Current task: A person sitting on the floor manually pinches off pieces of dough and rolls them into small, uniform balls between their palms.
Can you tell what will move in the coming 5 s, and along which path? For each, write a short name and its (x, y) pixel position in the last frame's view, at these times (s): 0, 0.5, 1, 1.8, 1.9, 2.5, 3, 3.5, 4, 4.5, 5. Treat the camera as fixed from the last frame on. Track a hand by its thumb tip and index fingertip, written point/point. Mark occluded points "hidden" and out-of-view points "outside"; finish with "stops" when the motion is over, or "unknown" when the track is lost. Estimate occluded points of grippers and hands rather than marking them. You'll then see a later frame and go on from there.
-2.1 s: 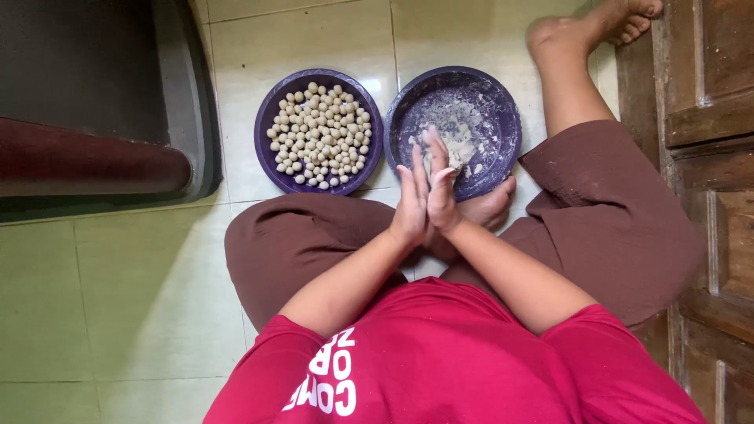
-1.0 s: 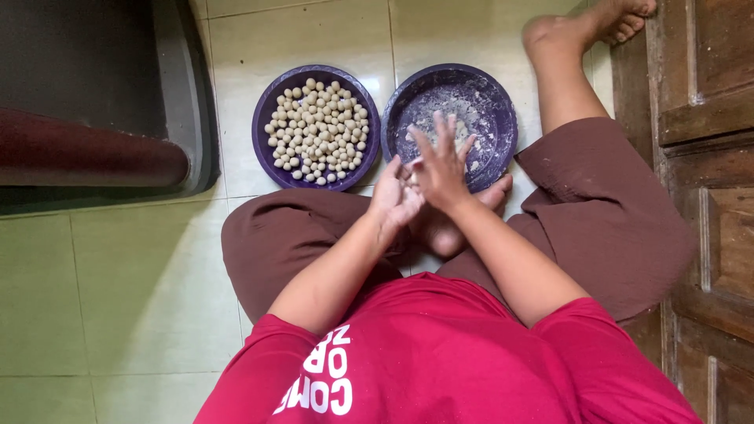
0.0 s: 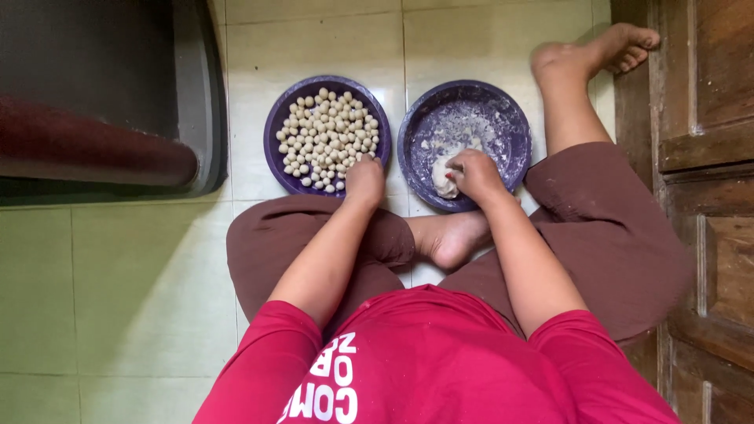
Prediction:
large lump of white dough: (445, 175) (449, 173) (451, 171) (448, 174) (448, 172) (448, 174) (449, 176) (465, 173) stops
small piece of dough: hidden hidden hidden hidden hidden hidden hidden (427, 173) (411, 182) hidden hidden
left hand: (378, 164)/(374, 167) (389, 170)/(385, 168) (398, 178)/(390, 161) (407, 172)/(407, 161) (407, 171)/(408, 159) (410, 186)/(422, 165) (417, 181)/(429, 175) (404, 143)/(414, 128) (388, 145)/(410, 139) (406, 163)/(436, 149) (389, 159)/(421, 148)
right hand: (449, 174)/(448, 167) (460, 171)/(461, 164) (462, 172)/(462, 164) (465, 176)/(464, 168) (459, 177)/(461, 164) (464, 175)/(464, 167) (464, 165)/(464, 153) (435, 172)/(437, 162) (419, 164)/(414, 157) (436, 207)/(412, 152) (418, 228)/(395, 172)

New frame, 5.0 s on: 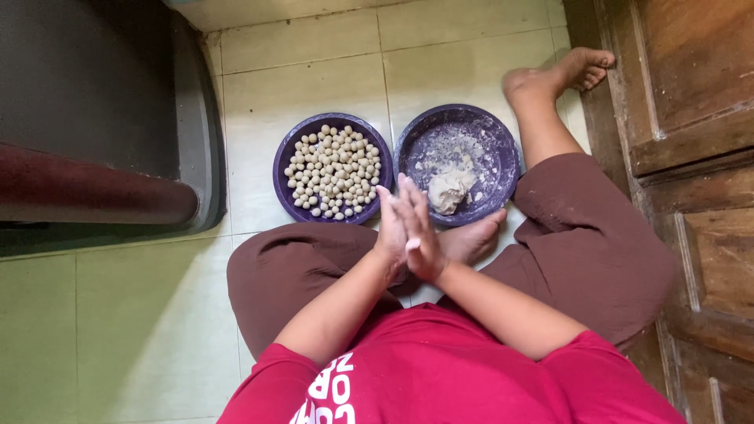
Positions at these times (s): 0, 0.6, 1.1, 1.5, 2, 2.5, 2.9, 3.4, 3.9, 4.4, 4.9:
left hand: (381, 185)/(411, 173) (382, 189)/(402, 172) (372, 188)/(390, 167) (379, 185)/(393, 165) (399, 187)/(416, 174) (377, 186)/(395, 172) (379, 187)/(398, 174) (386, 185)/(413, 182) (391, 196)/(393, 185) (346, 199)/(346, 194) (351, 195)/(346, 187)
right hand: (413, 247)/(387, 196) (423, 216)/(398, 170) (411, 241)/(390, 190) (409, 234)/(389, 184) (414, 227)/(396, 181) (402, 239)/(388, 192) (402, 233)/(390, 187) (399, 226)/(387, 184) (422, 184)/(423, 158) (435, 207)/(439, 175) (448, 204)/(449, 184)

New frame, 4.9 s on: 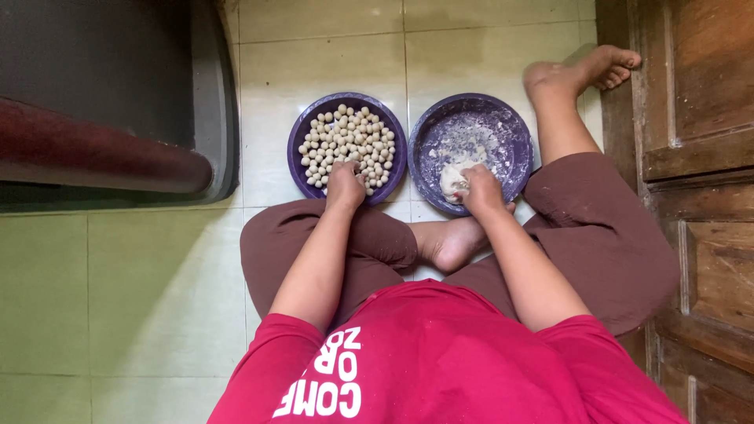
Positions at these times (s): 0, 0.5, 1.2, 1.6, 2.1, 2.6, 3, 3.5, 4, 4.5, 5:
small piece of dough: hidden hidden hidden hidden (421, 197) (420, 193) (417, 201) (422, 199) (409, 208) hidden hidden
left hand: (364, 178)/(359, 169) (371, 177)/(366, 170) (377, 182)/(374, 176) (379, 185)/(377, 179) (412, 189)/(414, 187) (419, 194)/(418, 189) (421, 199)/(420, 185) (424, 199)/(424, 184) (389, 172)/(419, 170) (395, 188)/(420, 180) (388, 186)/(406, 173)
right hand: (460, 194)/(463, 175) (462, 192)/(463, 183) (465, 196)/(466, 193) (473, 210)/(473, 202) (428, 203)/(420, 188) (419, 204)/(418, 186) (419, 205)/(418, 197) (425, 204)/(425, 198) (416, 203)/(409, 192) (436, 209)/(425, 165) (429, 221)/(410, 170)

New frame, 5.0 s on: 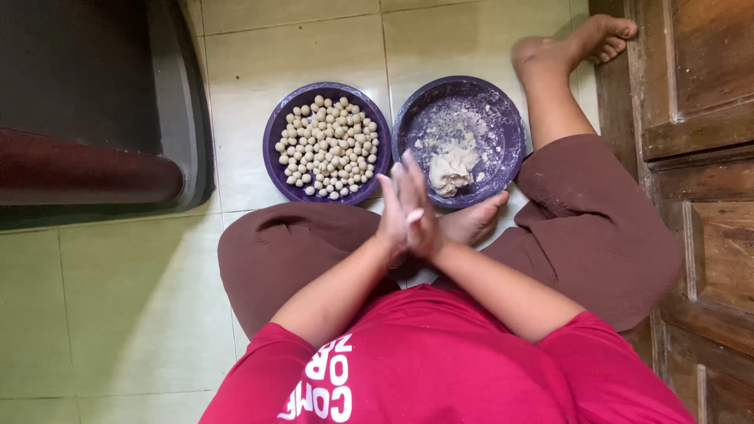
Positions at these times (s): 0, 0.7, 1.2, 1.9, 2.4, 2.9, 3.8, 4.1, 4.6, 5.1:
left hand: (374, 180)/(393, 165) (387, 190)/(402, 169) (371, 176)/(380, 155) (375, 176)/(388, 154) (378, 174)/(391, 153) (372, 169)/(387, 150) (324, 141)/(340, 143) (289, 134)/(304, 125) (351, 143)/(353, 145) (371, 152)/(378, 148)
right hand: (417, 217)/(395, 164) (436, 194)/(416, 149) (430, 193)/(415, 155) (424, 205)/(408, 165) (413, 227)/(393, 179) (427, 199)/(406, 150) (414, 169)/(412, 143) (421, 160)/(420, 140) (445, 176)/(449, 159) (431, 177)/(434, 158)

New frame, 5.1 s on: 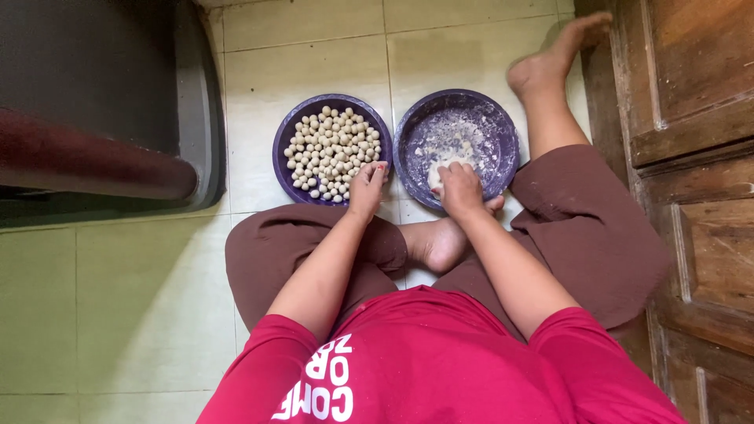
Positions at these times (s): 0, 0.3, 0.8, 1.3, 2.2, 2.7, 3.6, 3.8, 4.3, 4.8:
small piece of dough: hidden hidden hidden hidden (404, 199) (394, 213) hidden hidden hidden hidden
left hand: (380, 165)/(386, 162) (382, 165)/(388, 162) (385, 167)/(391, 162) (389, 168)/(395, 164) (387, 171)/(417, 175) (385, 177)/(399, 172) (370, 181)/(398, 171) (369, 178)/(394, 167) (371, 174)/(386, 158) (393, 193)/(406, 170)
right hand: (437, 191)/(440, 173) (442, 180)/(447, 176) (455, 180)/(452, 177) (442, 177)/(438, 175) (406, 203)/(407, 191) (397, 216)/(394, 215) (406, 210)/(391, 177) (408, 209)/(400, 159) (398, 224)/(382, 183) (405, 214)/(393, 174)

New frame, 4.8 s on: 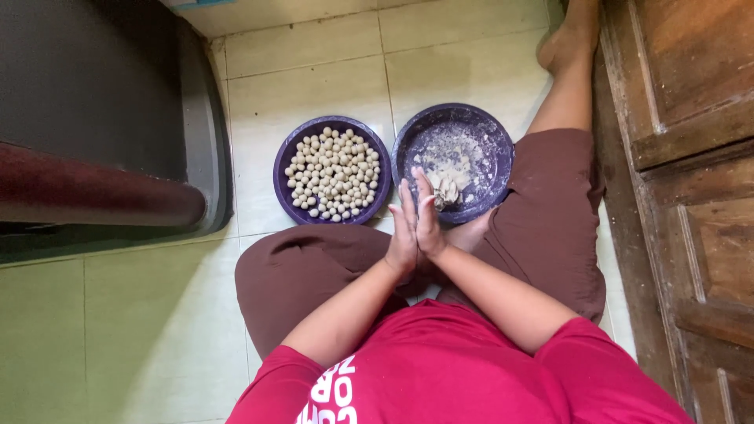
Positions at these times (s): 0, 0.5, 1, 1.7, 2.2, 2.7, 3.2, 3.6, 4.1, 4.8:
large lump of white dough: (447, 186) (447, 186) (447, 186) (447, 186) (447, 186) (447, 186) (447, 186) (447, 186) (447, 186) (428, 191)
left hand: (392, 205)/(404, 181) (387, 204)/(392, 176) (375, 199)/(389, 171) (380, 197)/(389, 169) (389, 202)/(401, 174) (387, 199)/(398, 172) (388, 189)/(409, 177) (322, 180)/(334, 183) (285, 177)/(295, 175) (369, 185)/(373, 184)
right hand: (405, 225)/(391, 186) (392, 229)/(382, 192) (388, 230)/(382, 195) (387, 230)/(383, 196) (393, 219)/(391, 188) (393, 217)/(391, 187) (395, 208)/(392, 180) (435, 176)/(427, 163) (450, 186)/(455, 173) (426, 199)/(433, 174)

